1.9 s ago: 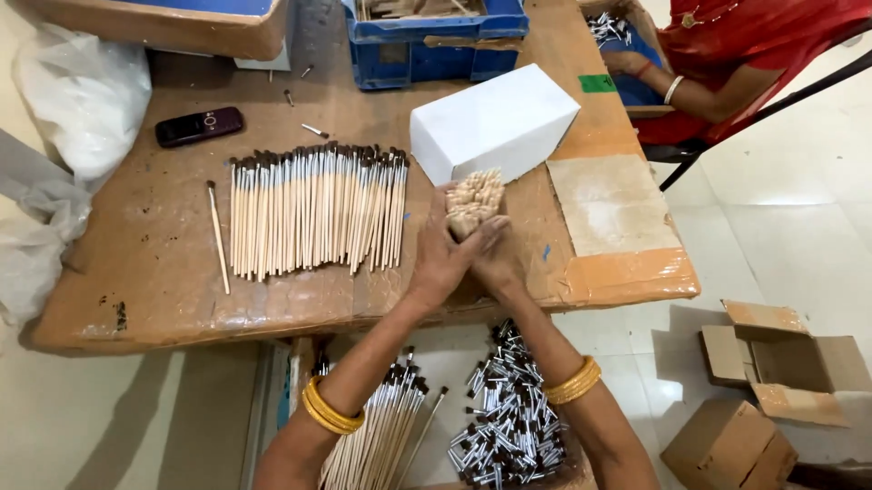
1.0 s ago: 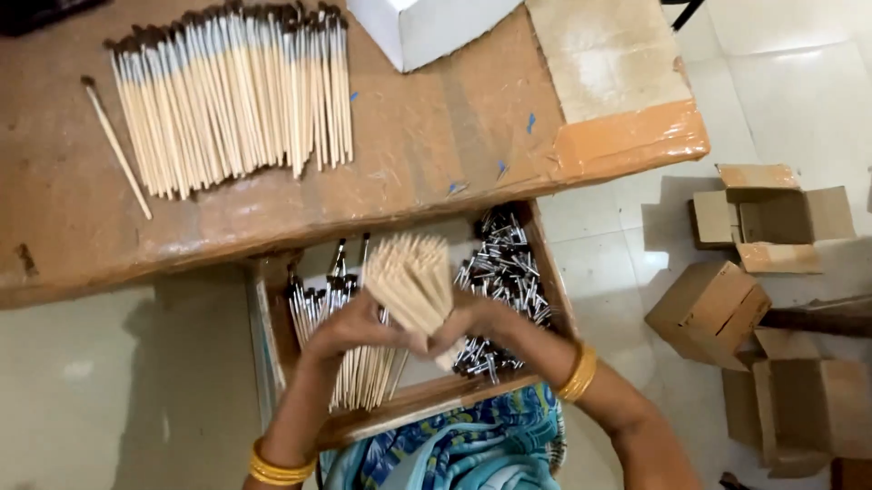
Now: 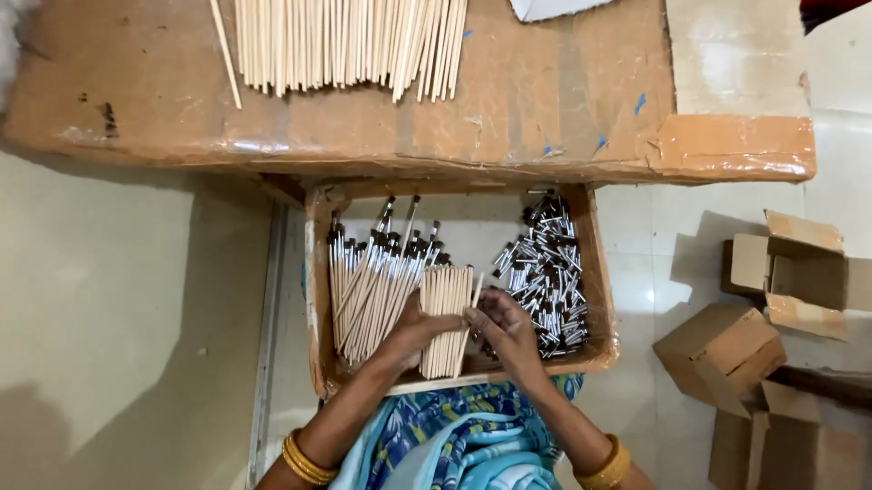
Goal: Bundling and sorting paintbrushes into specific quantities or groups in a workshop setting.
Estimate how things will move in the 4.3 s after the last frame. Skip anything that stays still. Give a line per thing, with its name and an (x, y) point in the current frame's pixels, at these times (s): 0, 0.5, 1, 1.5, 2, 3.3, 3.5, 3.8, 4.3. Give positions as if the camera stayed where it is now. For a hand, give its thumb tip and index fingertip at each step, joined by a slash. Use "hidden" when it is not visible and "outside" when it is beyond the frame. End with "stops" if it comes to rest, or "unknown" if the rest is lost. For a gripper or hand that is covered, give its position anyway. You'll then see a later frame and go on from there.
second bundle of wooden brush handles: (469, 323) (486, 313) (510, 317) (503, 363) (514, 315) (511, 314) (510, 317) (511, 312) (491, 366)
left hand: (464, 321)/(456, 293) (476, 322)/(474, 296) (477, 318)/(460, 287) (466, 315)/(466, 302) (465, 317)/(456, 294) (470, 325)/(457, 292) (473, 324)/(469, 297) (470, 323)/(460, 298) (465, 321)/(458, 304)
right hand: (473, 312)/(471, 298) (491, 303)/(484, 300) (510, 298)/(499, 300) (481, 342)/(466, 325) (483, 321)/(490, 315) (500, 298)/(492, 303) (483, 309)/(479, 306) (502, 293)/(494, 302) (477, 357)/(464, 334)

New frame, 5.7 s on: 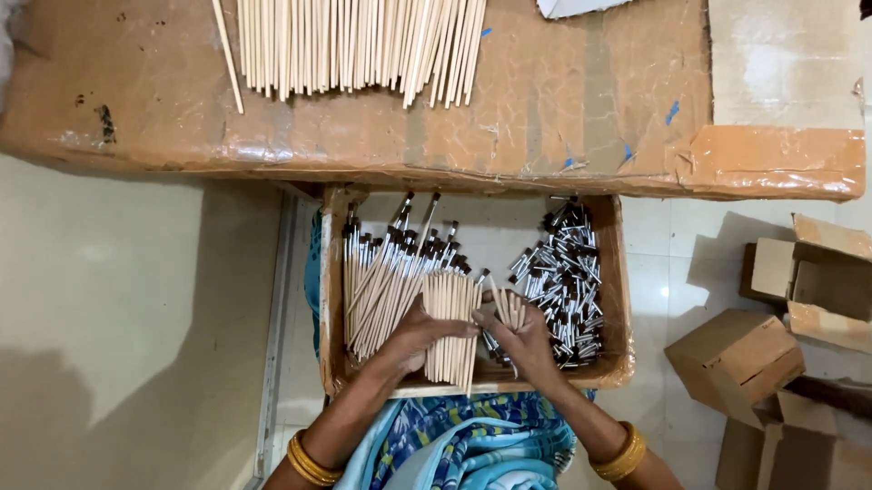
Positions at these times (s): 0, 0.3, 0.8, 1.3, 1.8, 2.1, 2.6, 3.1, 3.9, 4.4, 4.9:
second bundle of wooden brush handles: (511, 323) (517, 319) (509, 362) (525, 325) (521, 317) (506, 365) (514, 328) (510, 325) (510, 324) (503, 358) (516, 324)
left hand: (472, 331)/(466, 299) (468, 332)/(466, 319) (471, 326)/(463, 297) (480, 331)/(475, 297) (477, 333)/(448, 294) (472, 327)/(449, 302) (481, 331)/(474, 305) (478, 334)/(462, 304) (472, 329)/(460, 306) (464, 325)/(440, 305) (474, 331)/(468, 309)
right hand: (488, 312)/(487, 310) (501, 308)/(495, 308) (488, 351)/(474, 339) (500, 315)/(497, 312) (509, 303)/(503, 315) (489, 353)/(479, 346) (482, 318)/(483, 317) (492, 317)/(491, 317) (488, 325)/(488, 325) (486, 361)/(471, 343) (485, 320)/(497, 306)

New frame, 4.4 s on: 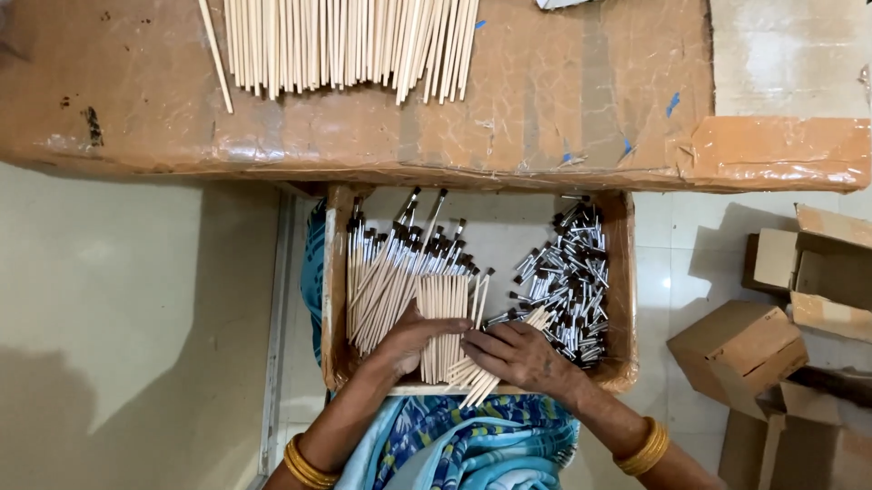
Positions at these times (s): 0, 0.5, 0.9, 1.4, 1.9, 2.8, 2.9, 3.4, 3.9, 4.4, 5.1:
second bundle of wooden brush handles: (500, 357) (513, 323) (513, 319) (515, 331) (497, 337) (523, 325) (515, 335) (503, 365) (513, 321) (518, 329) (495, 360)
left hand: (461, 325)/(437, 304) (471, 331)/(465, 307) (472, 329)/(466, 308) (467, 327)/(467, 313) (465, 322)/(435, 306) (468, 327)/(441, 303) (468, 327)/(437, 307) (462, 322)/(454, 307) (475, 334)/(434, 296) stops
right hand: (484, 360)/(468, 343) (482, 319)/(494, 305) (496, 307)/(488, 307) (493, 328)/(486, 329) (480, 335)/(485, 325) (507, 326)/(504, 324) (492, 347)/(496, 340) (480, 359)/(481, 340) (484, 315)/(507, 299) (499, 339)/(497, 332) (488, 362)/(472, 346)

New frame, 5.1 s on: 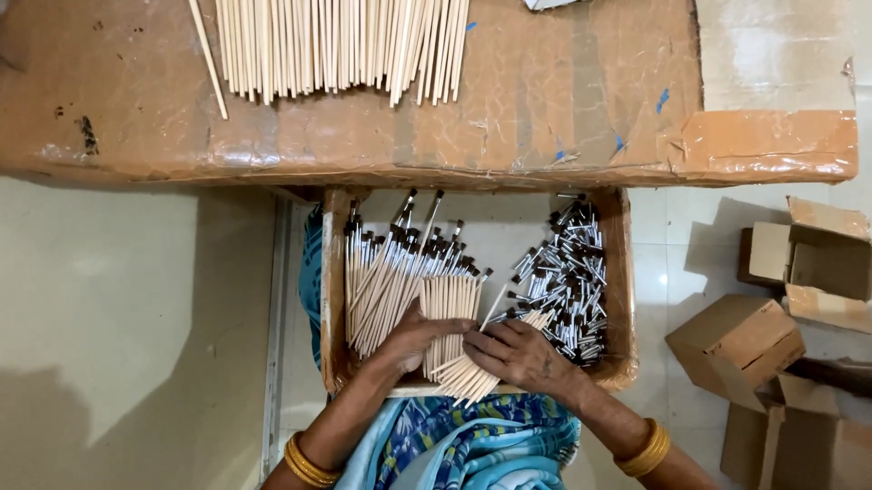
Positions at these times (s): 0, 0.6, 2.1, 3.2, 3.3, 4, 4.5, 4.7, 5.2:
second bundle of wooden brush handles: (493, 359) (509, 313) (493, 360) (505, 316) (511, 311) (527, 318) (493, 366) (511, 317) (505, 311)
left hand: (462, 325)/(428, 297) (480, 331)/(452, 301) (467, 329)/(466, 312) (470, 332)/(466, 310) (465, 329)/(462, 310) (469, 330)/(460, 311) (466, 324)/(460, 311) (470, 331)/(463, 313) (469, 329)/(437, 303)
right hand: (486, 362)/(471, 346) (482, 314)/(484, 312) (473, 351)/(479, 335) (482, 315)/(485, 308) (492, 312)/(491, 306) (503, 316)/(504, 308) (471, 362)/(470, 343) (481, 326)/(487, 313) (485, 312)/(486, 304)

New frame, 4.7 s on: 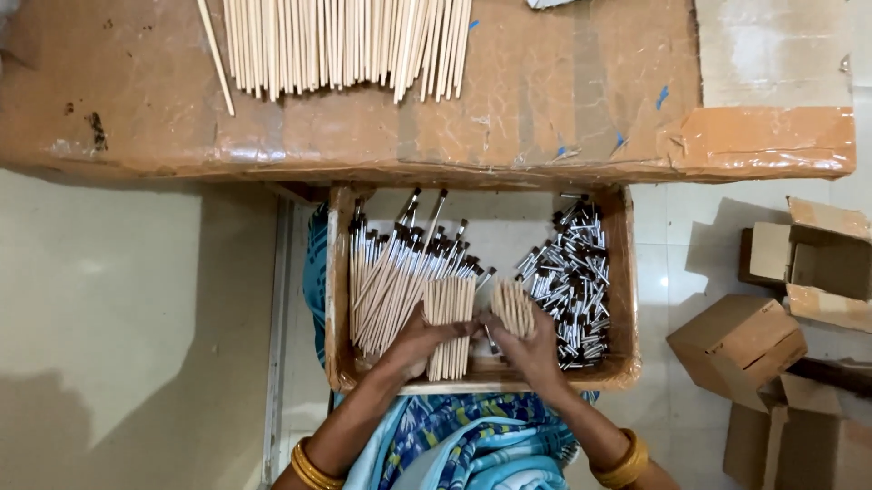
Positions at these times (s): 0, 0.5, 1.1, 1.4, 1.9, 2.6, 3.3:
bundle of wooden brush handles: (448, 327) (451, 327) (440, 323) (448, 331) (445, 325) (460, 341) (440, 332)
second bundle of wooden brush handles: (512, 314) (507, 309) (484, 364) (508, 315) (482, 367) (514, 331) (477, 369)
left hand: (471, 329)/(465, 311) (470, 327)/(439, 302) (466, 322)/(455, 309) (473, 330)/(433, 308) (467, 328)/(445, 311) (484, 350)/(474, 320) (451, 345)/(460, 315)
right hand: (482, 324)/(488, 311) (486, 310)/(487, 302) (479, 358)/(468, 343) (486, 321)/(494, 307) (477, 369)/(469, 340) (490, 337)/(493, 325) (477, 370)/(473, 336)

